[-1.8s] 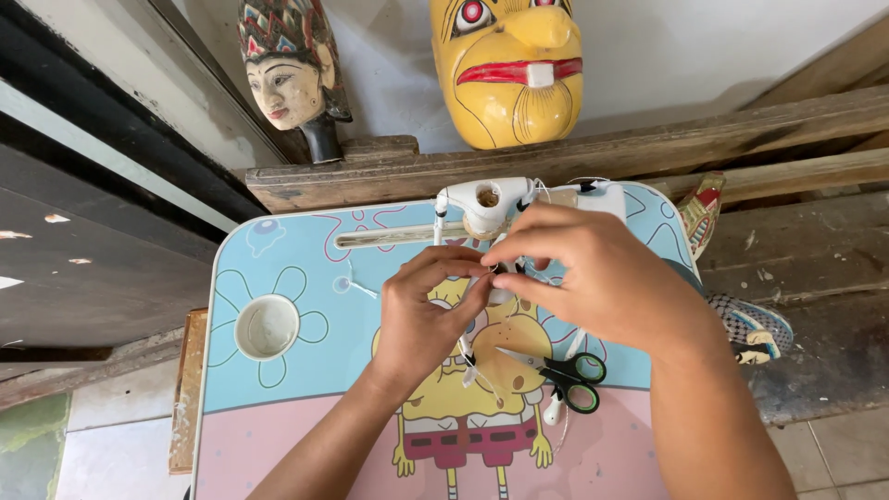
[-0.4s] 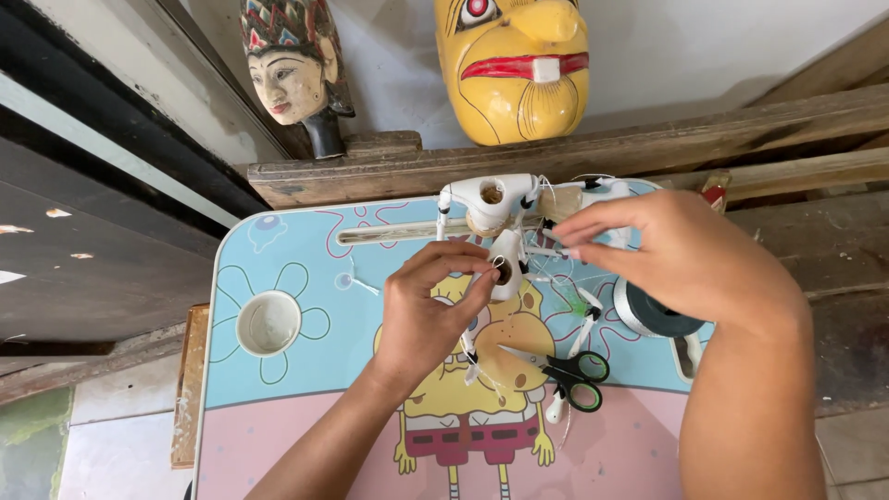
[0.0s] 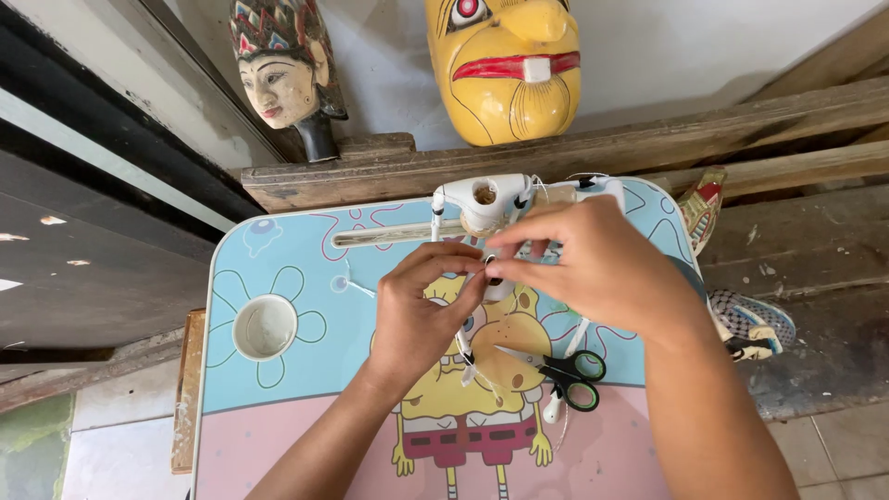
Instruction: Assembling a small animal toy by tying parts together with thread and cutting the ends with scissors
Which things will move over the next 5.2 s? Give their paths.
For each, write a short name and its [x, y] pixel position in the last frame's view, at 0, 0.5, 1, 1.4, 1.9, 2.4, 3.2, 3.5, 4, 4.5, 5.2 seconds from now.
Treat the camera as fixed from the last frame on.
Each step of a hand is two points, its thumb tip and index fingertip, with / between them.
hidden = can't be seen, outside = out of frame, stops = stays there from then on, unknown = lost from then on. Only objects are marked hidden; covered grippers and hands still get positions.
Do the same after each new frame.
left hand: [484, 275]/[485, 269] [480, 273]/[484, 269] [482, 273]/[482, 272] [476, 273]/[479, 272] [476, 271]/[479, 272] [479, 272]/[479, 271] [458, 269]/[482, 267] [474, 271]/[481, 266] stops
right hand: [489, 275]/[488, 248] [482, 259]/[482, 263] [499, 259]/[496, 259] [523, 261]/[521, 266] [509, 265]/[501, 261] [514, 267]/[515, 272] [489, 271]/[484, 275] [488, 282]/[484, 278] [493, 266]/[494, 270] [491, 262]/[495, 264] [495, 283]/[492, 263]

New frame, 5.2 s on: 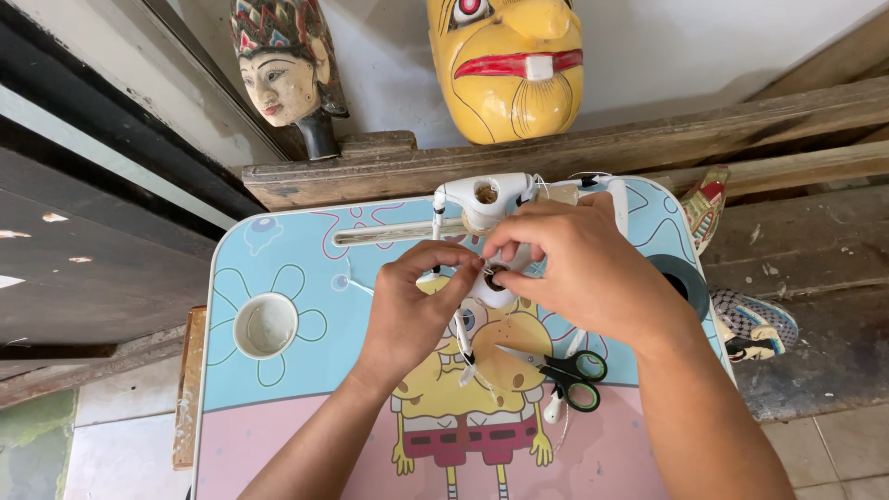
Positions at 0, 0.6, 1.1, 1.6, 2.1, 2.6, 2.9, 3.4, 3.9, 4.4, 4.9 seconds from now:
piece of white thread: [488, 268] [484, 265] [495, 258] [494, 257] [495, 256] [493, 260] [501, 259] [507, 263] [488, 263] [485, 259] [495, 260]
left hand: [474, 269]/[480, 267] [475, 264]/[481, 266] [493, 274]/[492, 269] [499, 279]/[498, 272] [493, 279]/[493, 275] [496, 279]/[493, 275] [493, 277]/[491, 276] [492, 279]/[494, 274] [488, 275]/[489, 269] [482, 274]/[490, 265] [482, 279]/[491, 275]
right hand: [496, 283]/[493, 263] [490, 274]/[491, 273] [502, 258]/[506, 260] [502, 257]/[506, 262] [496, 275]/[496, 259] [497, 259]/[501, 266] [521, 256]/[523, 257] [527, 259]/[537, 273] [494, 272]/[498, 274] [493, 269]/[497, 281] [503, 255]/[509, 259]

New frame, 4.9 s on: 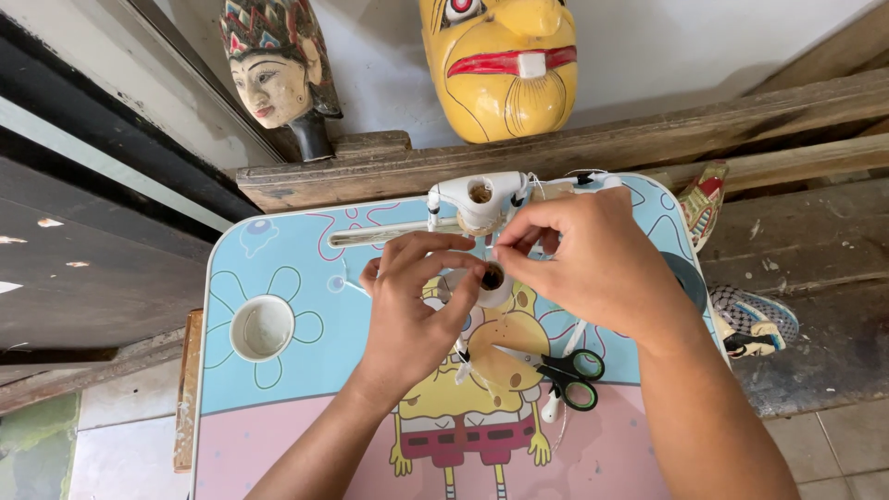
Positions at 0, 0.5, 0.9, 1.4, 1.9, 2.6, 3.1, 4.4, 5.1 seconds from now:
right hand: [497, 254]/[503, 259] [490, 279]/[494, 285] [488, 272]/[497, 282] [482, 263]/[492, 268] [483, 260]/[488, 272] [486, 264]/[492, 270] [489, 260]/[486, 267] [481, 257]/[485, 268] [494, 258]/[500, 260]

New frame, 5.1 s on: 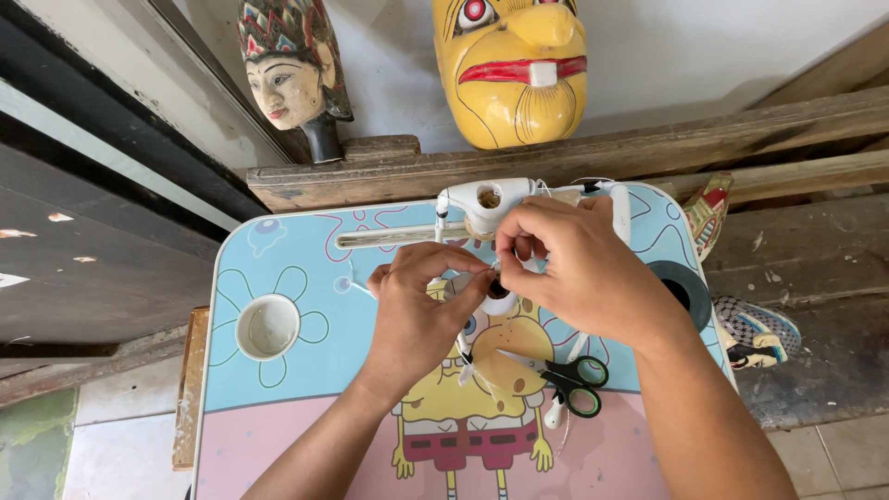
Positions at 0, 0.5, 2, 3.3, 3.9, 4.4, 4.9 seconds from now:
white puppet torso with jointed arms: [500, 292] [504, 287] [510, 288] [508, 293] [487, 300] [485, 321] [482, 322]
piece of white thread: [496, 265] [497, 266] [464, 287] [471, 295] [462, 250] [469, 255] [476, 262]
left hand: [489, 279]/[488, 274] [491, 278]/[491, 273] [455, 292]/[456, 299] [458, 305]/[468, 302] [458, 264]/[466, 251] [463, 265]/[474, 253] [479, 278]/[478, 248]
right hand: [502, 262]/[508, 264] [504, 291]/[493, 246] [504, 308]/[459, 254] [492, 314]/[490, 302] [479, 282]/[478, 266] [477, 293]/[476, 269] [478, 281]/[475, 272]

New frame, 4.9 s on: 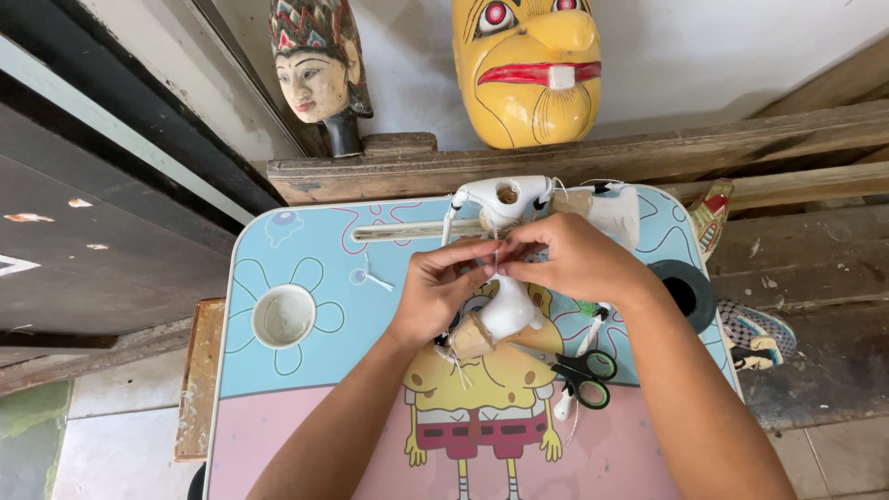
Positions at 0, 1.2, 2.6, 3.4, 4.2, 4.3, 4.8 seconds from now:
piece of white thread: [496, 256] [501, 257] [529, 254] [526, 255] [510, 258] stops
left hand: [497, 271]/[498, 242] [500, 265]/[498, 236] [499, 271]/[497, 256] [506, 263]/[499, 249] [504, 263]/[511, 257] [509, 274]/[513, 261] [500, 252]/[500, 258]
right hand: [498, 273]/[494, 265] [507, 266]/[501, 266] [534, 252]/[525, 249] [516, 261]/[512, 253] [504, 262]/[506, 253] [509, 260]/[511, 250] [508, 269]/[514, 254]

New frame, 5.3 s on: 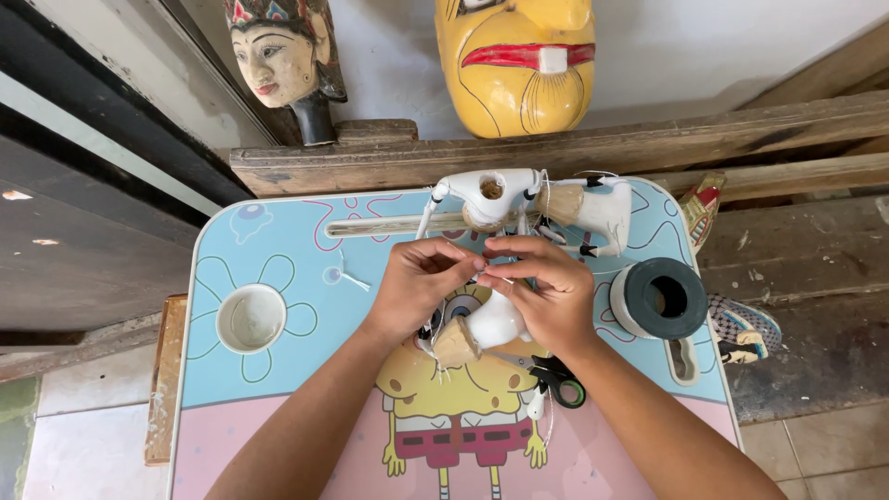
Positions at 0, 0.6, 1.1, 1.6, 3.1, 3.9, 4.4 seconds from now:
white puppet torso with jointed arms: [489, 324] [486, 319] [488, 320] [488, 321] [491, 308] [497, 292] [498, 288]
piece of white thread: [488, 272] [491, 268] [488, 267] [493, 267] [500, 254] [514, 248] [518, 239]
left hand: [484, 264]/[477, 263] [482, 271]/[468, 251] [485, 271]/[468, 256] [484, 269]/[466, 261] [469, 252]/[450, 255] [464, 252]/[426, 266] [462, 255]/[474, 248]
right hand: [481, 276]/[488, 268] [505, 273]/[498, 251] [503, 270]/[494, 264] [500, 270]/[494, 267] [536, 242]/[542, 253] [554, 235]/[576, 245] [557, 229]/[574, 237]

